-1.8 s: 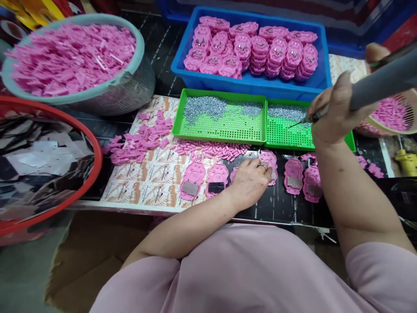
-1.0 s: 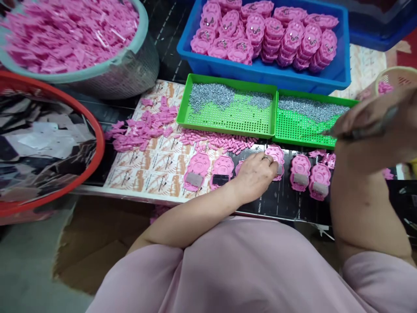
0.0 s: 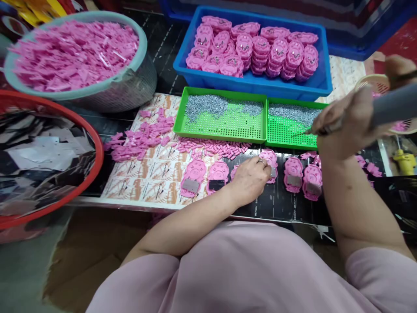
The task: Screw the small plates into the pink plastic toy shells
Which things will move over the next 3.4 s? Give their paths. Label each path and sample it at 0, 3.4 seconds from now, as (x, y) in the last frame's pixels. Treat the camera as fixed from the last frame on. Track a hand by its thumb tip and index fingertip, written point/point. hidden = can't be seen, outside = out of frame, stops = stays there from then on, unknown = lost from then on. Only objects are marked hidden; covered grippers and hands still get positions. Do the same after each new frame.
left hand: (268, 175)/(266, 174) (269, 182)/(276, 171)

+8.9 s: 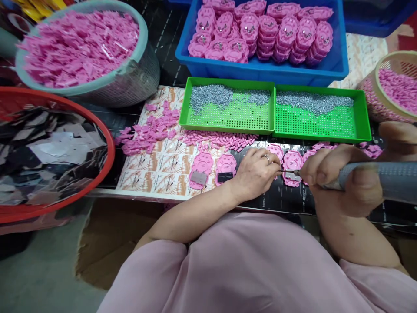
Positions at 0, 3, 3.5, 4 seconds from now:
grey electric screwdriver: (375, 180) (363, 172) (352, 172) (416, 109)
left hand: (282, 171)/(279, 171) (273, 170)/(270, 166) stops
right hand: (353, 168)/(326, 184) (337, 163)/(347, 149) (317, 159)/(313, 163) (411, 76)/(367, 106)

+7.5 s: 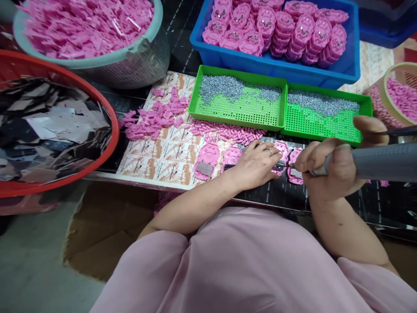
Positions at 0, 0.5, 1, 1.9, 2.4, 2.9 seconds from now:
grey electric screwdriver: (368, 163) hidden hidden (380, 48) (374, 41) (362, 133)

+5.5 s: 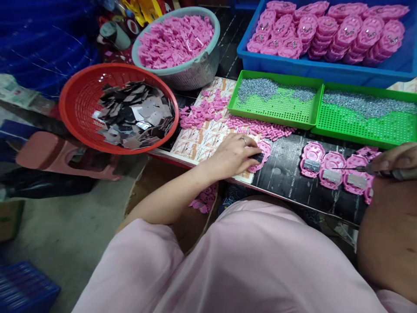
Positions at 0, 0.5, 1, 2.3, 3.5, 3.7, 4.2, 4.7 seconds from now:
grey electric screwdriver: hidden hidden hidden (405, 119) outside outside (412, 72) (391, 126)
pink toy shell with black plate: (260, 155) (260, 155) (293, 148) stops
left hand: (258, 162)/(260, 153) (260, 169)/(260, 161) (294, 159)/(291, 154) stops

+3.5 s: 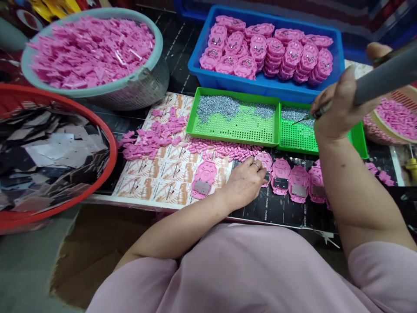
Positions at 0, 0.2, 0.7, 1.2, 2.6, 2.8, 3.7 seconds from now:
grey electric screwdriver: (371, 85) (352, 75) (349, 115) (343, 178) (369, 89) (357, 81) hidden
right hand: (354, 68)/(362, 70) (329, 66)/(345, 58) unknown

